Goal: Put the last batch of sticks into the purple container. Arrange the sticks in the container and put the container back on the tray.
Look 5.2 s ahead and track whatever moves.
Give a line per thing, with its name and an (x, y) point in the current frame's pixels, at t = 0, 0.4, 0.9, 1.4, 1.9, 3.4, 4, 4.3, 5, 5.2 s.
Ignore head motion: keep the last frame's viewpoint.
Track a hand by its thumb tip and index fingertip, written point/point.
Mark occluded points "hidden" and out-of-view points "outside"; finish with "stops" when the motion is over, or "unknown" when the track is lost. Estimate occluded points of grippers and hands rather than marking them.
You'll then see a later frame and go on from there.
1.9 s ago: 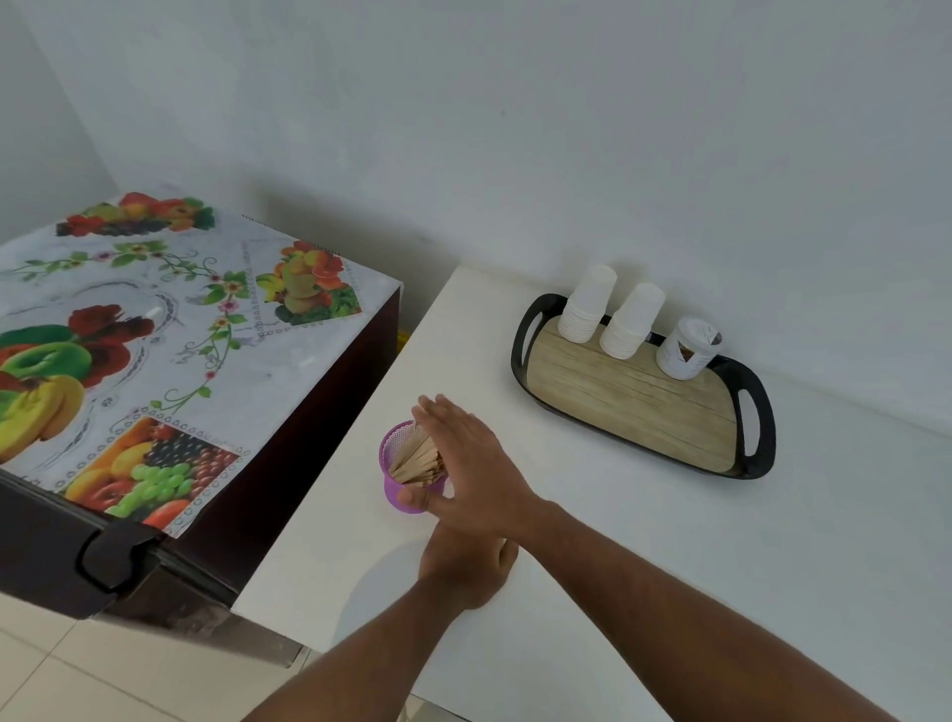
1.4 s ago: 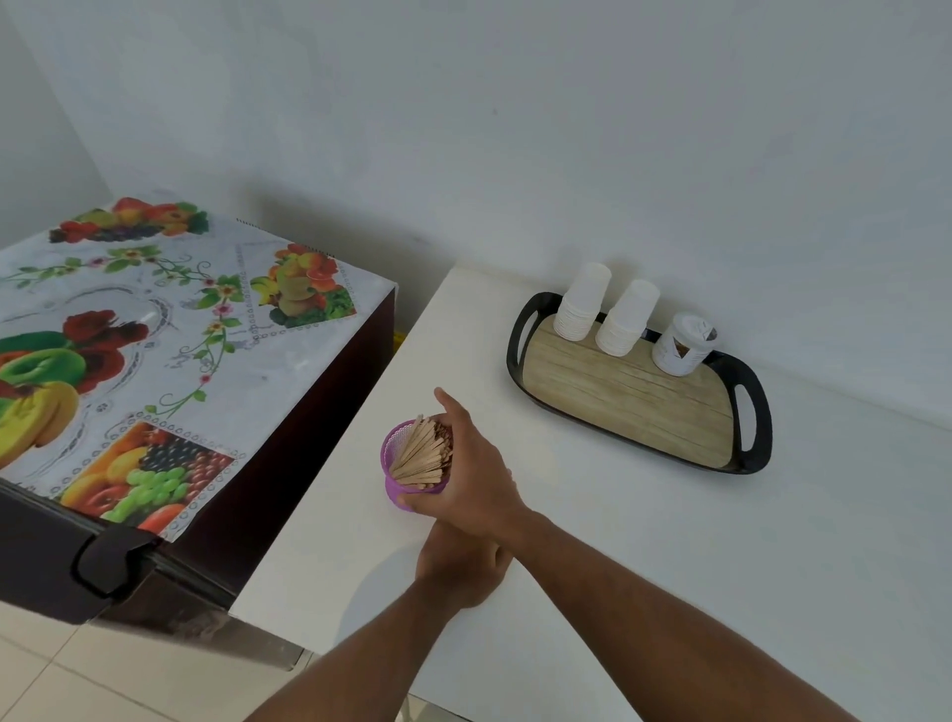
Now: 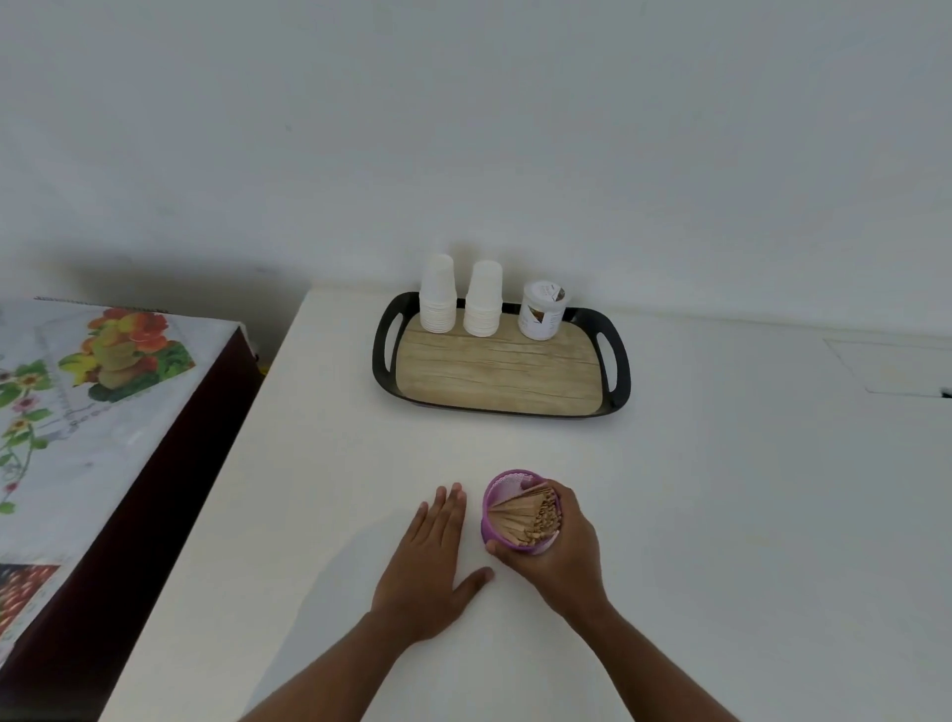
purple plastic container: (519, 515) (515, 519) (518, 519) (542, 492) (515, 499) (509, 498) (546, 493) (513, 499) (535, 486) (535, 487)
bunch of wooden sticks: (527, 515) (522, 519) (526, 519) (551, 491) (524, 480) (512, 487) (550, 483) (516, 494) (538, 488) (539, 488)
left hand: (493, 564)/(461, 489) (494, 565)/(461, 490) (493, 565)/(461, 491) (489, 564)/(460, 491) (509, 545)/(471, 465) (508, 531)/(488, 479) (504, 547)/(472, 472) (452, 529)/(426, 468) stops
right hand: (485, 547)/(532, 483) (483, 554)/(523, 488) (490, 558)/(537, 486) (500, 514)/(567, 479) (521, 487)/(567, 432) (486, 501)/(507, 436) (509, 521)/(557, 462) (481, 527)/(530, 466) (496, 515)/(553, 465) (497, 515)/(550, 464)

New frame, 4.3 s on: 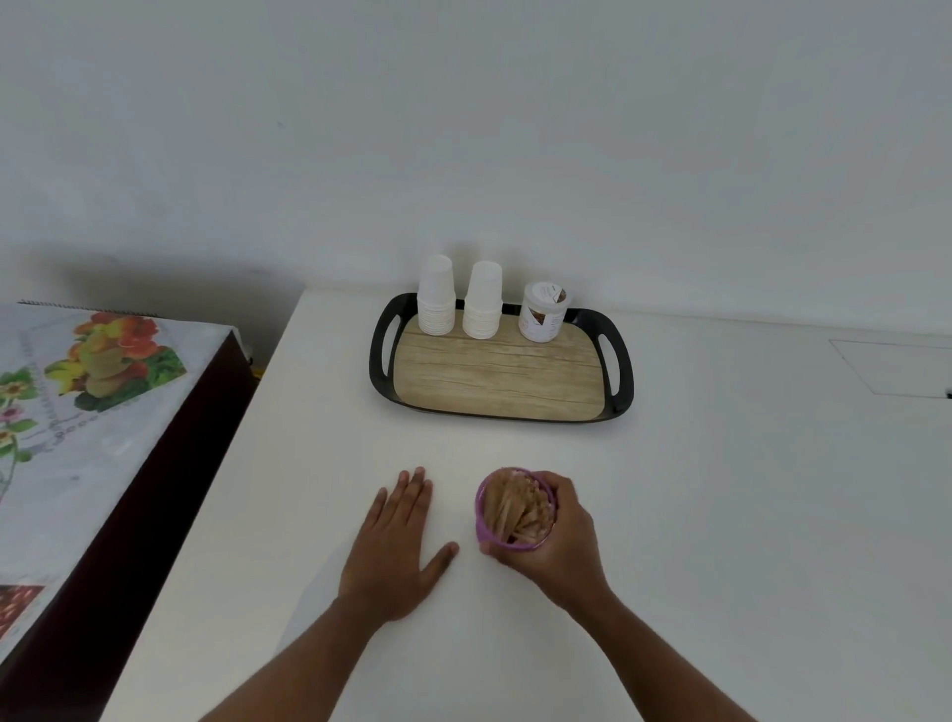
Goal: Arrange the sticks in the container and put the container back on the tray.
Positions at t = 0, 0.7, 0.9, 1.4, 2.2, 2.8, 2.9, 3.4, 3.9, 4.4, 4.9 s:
purple plastic container: (515, 511) (537, 497) (537, 498) (526, 508) (542, 502) (528, 513) (523, 494) (529, 491) (533, 495) (526, 494) (486, 410)
bunch of wooden sticks: (518, 506) (540, 500) (542, 501) (544, 499) (536, 490) (534, 500) (525, 495) (535, 484) (541, 492) (532, 489) (491, 402)
left hand: (452, 540)/(425, 477) (451, 538)/(426, 476) (450, 538)/(426, 476) (450, 540)/(426, 478) (450, 539)/(425, 478) (450, 538)/(424, 476) (451, 539)/(426, 478) (451, 537)/(426, 477) (449, 538)/(426, 477) (438, 524)/(420, 474) (391, 495)/(365, 446)
right hand: (482, 541)/(532, 476) (497, 529)/(556, 475) (498, 529)/(553, 474) (498, 530)/(546, 473) (498, 539)/(551, 475) (489, 537)/(543, 480) (487, 529)/(543, 470) (492, 518)/(548, 469) (497, 524)/(549, 476) (493, 529)/(541, 477) (457, 444)/(504, 397)

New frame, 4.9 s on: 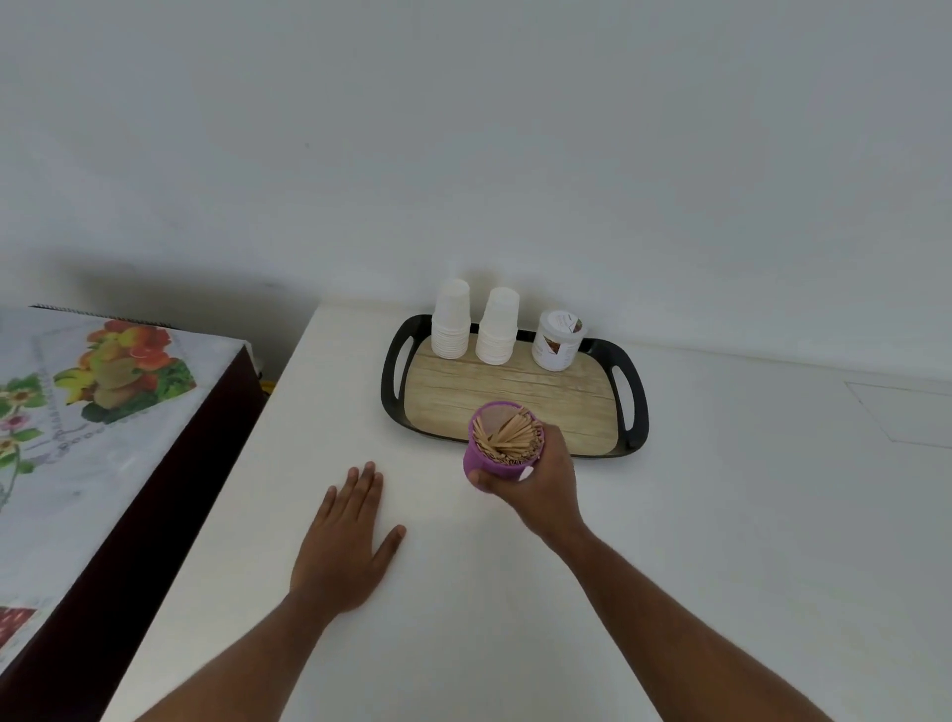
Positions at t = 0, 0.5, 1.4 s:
purple plastic container: (501, 444) (462, 385) (447, 388)
bunch of wooden sticks: (507, 436) (467, 374) (450, 373)
right hand: (471, 479)/(520, 430) (436, 407)/(483, 372) (423, 423)/(477, 382)

